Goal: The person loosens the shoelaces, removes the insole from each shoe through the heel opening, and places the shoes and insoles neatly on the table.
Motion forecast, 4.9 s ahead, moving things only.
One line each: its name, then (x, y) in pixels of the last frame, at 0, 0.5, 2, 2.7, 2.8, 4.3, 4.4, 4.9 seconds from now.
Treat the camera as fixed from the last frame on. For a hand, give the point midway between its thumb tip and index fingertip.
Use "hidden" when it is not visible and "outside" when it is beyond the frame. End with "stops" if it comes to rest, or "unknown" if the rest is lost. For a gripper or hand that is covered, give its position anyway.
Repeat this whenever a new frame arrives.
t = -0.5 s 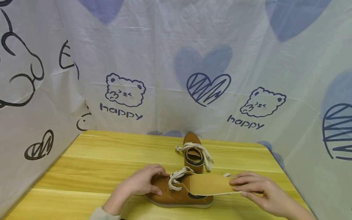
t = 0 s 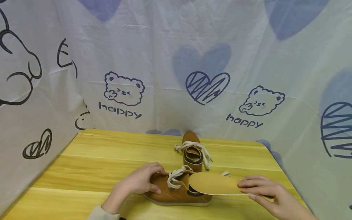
tan insole: (222, 185) (228, 178) (241, 155) (239, 158) stops
right hand: (240, 188) (246, 186) (242, 159) (236, 163) (235, 163) (212, 161) (207, 164) (195, 177)

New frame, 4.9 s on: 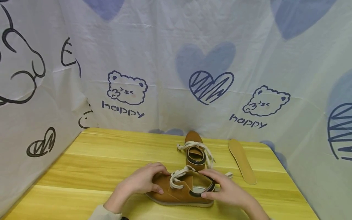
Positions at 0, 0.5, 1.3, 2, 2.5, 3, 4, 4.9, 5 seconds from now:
brown leather shoe: (181, 189) (181, 190) (178, 190) (170, 185) (163, 181) (154, 171) (156, 154) stops
left hand: (166, 180) (166, 179) (160, 176) (165, 188) (160, 184) (151, 176) (151, 154) stops
right hand: (198, 178) (198, 179) (192, 181) (181, 179) (173, 177) (162, 172) unknown

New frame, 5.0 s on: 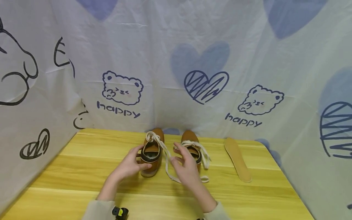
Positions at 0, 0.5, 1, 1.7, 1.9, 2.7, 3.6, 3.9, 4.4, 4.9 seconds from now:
brown leather shoe: (192, 152) (191, 153) (191, 154) (191, 154) (193, 155) (199, 161) (201, 176) (198, 183) (189, 193) (178, 196)
white shoelace: (194, 145) (194, 145) (194, 145) (190, 144) (190, 145) (194, 155) (196, 170) (195, 178) (188, 191) (178, 194)
left hand: (148, 153) (148, 153) (148, 153) (147, 153) (147, 153) (147, 152) (148, 152) (147, 152) (150, 150) (171, 169)
right hand: (171, 148) (190, 146) (190, 150) (191, 152) (195, 153) (209, 159) (213, 174) (213, 180) (209, 186) (197, 186)

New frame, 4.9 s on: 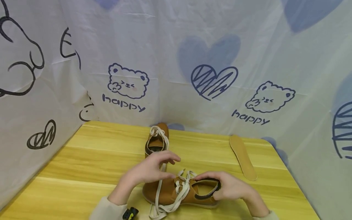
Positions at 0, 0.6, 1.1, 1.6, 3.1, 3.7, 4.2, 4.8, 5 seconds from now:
left hand: (176, 165) (172, 182) stops
right hand: (201, 183) (196, 183) (194, 172) (180, 170) (178, 174) (181, 171) (182, 169) (185, 166) (186, 164)

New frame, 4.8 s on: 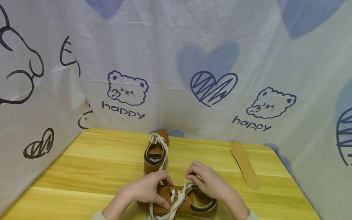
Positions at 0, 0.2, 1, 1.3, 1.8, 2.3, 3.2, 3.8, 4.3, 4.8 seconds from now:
white shoelace: (182, 194) (183, 193) (184, 190) (185, 189) (186, 188) (187, 187) (190, 184) (192, 182) (194, 180) (195, 179)
right hand: (185, 174) (186, 172) (190, 167) (191, 165) (194, 162) (197, 160) (202, 157) (206, 155) (210, 154) (213, 152)

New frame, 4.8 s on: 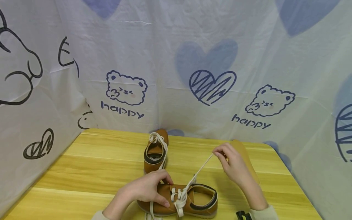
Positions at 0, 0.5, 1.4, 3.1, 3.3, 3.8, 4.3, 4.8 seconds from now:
white shoelace: (194, 178) (196, 176) (200, 173) (208, 170) (210, 169) (212, 169) (215, 168) (218, 168)
right hand: (212, 151) (216, 149) (222, 146) (237, 143) (240, 142) (245, 141) (250, 141) (256, 141)

